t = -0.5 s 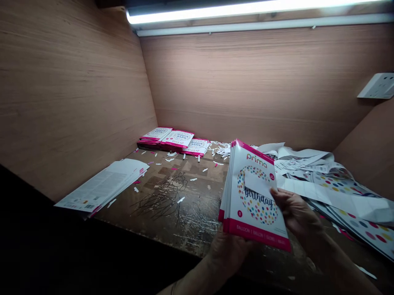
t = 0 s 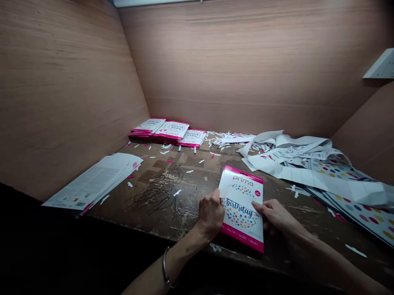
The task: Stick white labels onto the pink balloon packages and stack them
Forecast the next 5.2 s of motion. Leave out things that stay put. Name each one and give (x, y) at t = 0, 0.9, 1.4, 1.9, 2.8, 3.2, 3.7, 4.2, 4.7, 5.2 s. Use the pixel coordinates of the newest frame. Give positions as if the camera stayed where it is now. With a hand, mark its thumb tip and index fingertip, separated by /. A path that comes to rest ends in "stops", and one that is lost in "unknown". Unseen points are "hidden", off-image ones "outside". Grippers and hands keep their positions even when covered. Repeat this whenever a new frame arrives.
white barcode label: hidden hidden hidden hidden hidden hidden hidden outside outside (263, 201)
left hand: (219, 199)/(224, 202) (222, 201)/(222, 198) (232, 215)/(222, 198) (236, 228)/(230, 200) (242, 226)/(229, 199) (244, 231)/(231, 199) (234, 236)/(230, 196) (230, 228)/(231, 195) (231, 232)/(237, 195) (249, 256)/(230, 194)
right hand: (250, 204)/(254, 218) (249, 210)/(235, 204) (250, 211)/(235, 206) (250, 209)/(234, 203) (252, 221)/(241, 205) (250, 221)/(239, 207) (252, 218)/(247, 208) outside outside (272, 204)/(273, 210)

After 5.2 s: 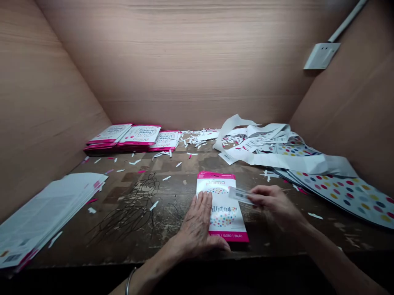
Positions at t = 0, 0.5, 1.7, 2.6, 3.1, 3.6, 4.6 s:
stack of pink balloon packages: (220, 206) (220, 206) (218, 211) (201, 200) (203, 200) (111, 246) (18, 226)
white barcode label: (240, 196) (222, 200) (219, 201) (213, 199) (209, 197) (132, 215) hidden
left hand: (233, 255)/(210, 195) (232, 255)/(214, 193) (203, 193)/(194, 185) (207, 200)/(206, 192) (189, 210)/(189, 204) (74, 290)/(73, 288) (85, 167)/(92, 171)
right hand: (248, 197)/(250, 203) (223, 201)/(227, 204) (227, 202)/(234, 191) (201, 200)/(192, 170) unknown

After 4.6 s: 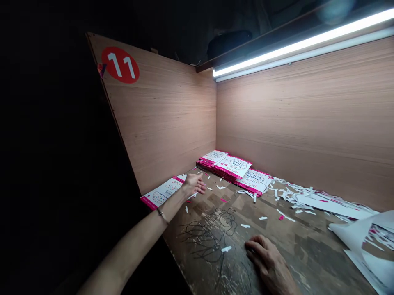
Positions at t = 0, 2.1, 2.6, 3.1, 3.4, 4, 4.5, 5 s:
stack of pink balloon packages: (234, 166) (232, 162) (234, 155) (236, 148) (267, 166) (327, 283) (332, 287) (331, 278)
left hand: (202, 173)/(203, 176) (223, 162)/(221, 165) unknown
right hand: (250, 249)/(246, 248) (250, 245)/(244, 245) (249, 245)/(244, 245) (251, 244)/(246, 241) (296, 212)/(321, 185) (346, 293)/(340, 270) outside/(346, 283) outside

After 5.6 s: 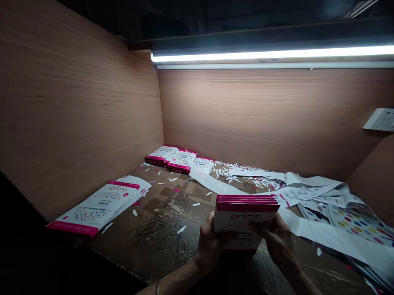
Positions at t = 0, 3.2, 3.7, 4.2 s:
stack of pink balloon packages: (244, 221) (225, 211) (226, 213) (228, 224)
white paper band: hidden (239, 169) (243, 164) (257, 174)
left hand: (237, 238)/(226, 217) (219, 215)/(221, 211) (219, 217)/(219, 211) (224, 220)/(224, 212)
right hand: (253, 224)/(258, 213) (244, 171)/(247, 172) (245, 165)/(248, 167) (266, 181)/(269, 188)

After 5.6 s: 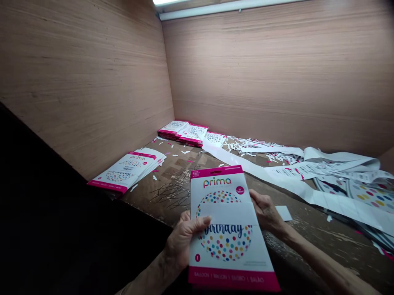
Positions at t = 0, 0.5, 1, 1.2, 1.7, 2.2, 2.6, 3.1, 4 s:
stack of pink balloon packages: (227, 227) (248, 222) (241, 215) (243, 215) (287, 194) (269, 228) (266, 230) (266, 224) (266, 224)
white paper band: (227, 215) (243, 209) (240, 203) (242, 208) (284, 183) (238, 203) (256, 216) (255, 218) (255, 220)
left hand: (211, 220)/(215, 210) (234, 218)/(236, 208) (231, 209)/(232, 199) (235, 213)/(236, 202) (244, 221)/(263, 223) (238, 200)/(234, 210) (240, 221)/(242, 215) (243, 222)/(241, 215) (258, 262)/(251, 220)

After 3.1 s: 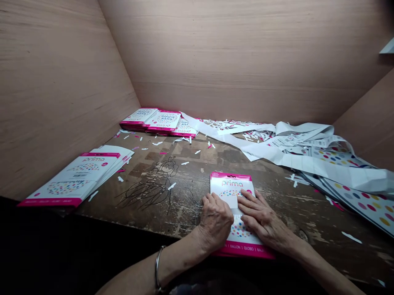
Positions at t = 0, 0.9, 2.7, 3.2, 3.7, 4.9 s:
white paper band: (231, 202) (231, 204) (242, 200) (242, 200) (242, 200) hidden
left hand: (219, 209)/(218, 202) (234, 245)/(226, 205) unknown
right hand: (243, 218)/(233, 207) (241, 223)/(232, 205) outside unknown

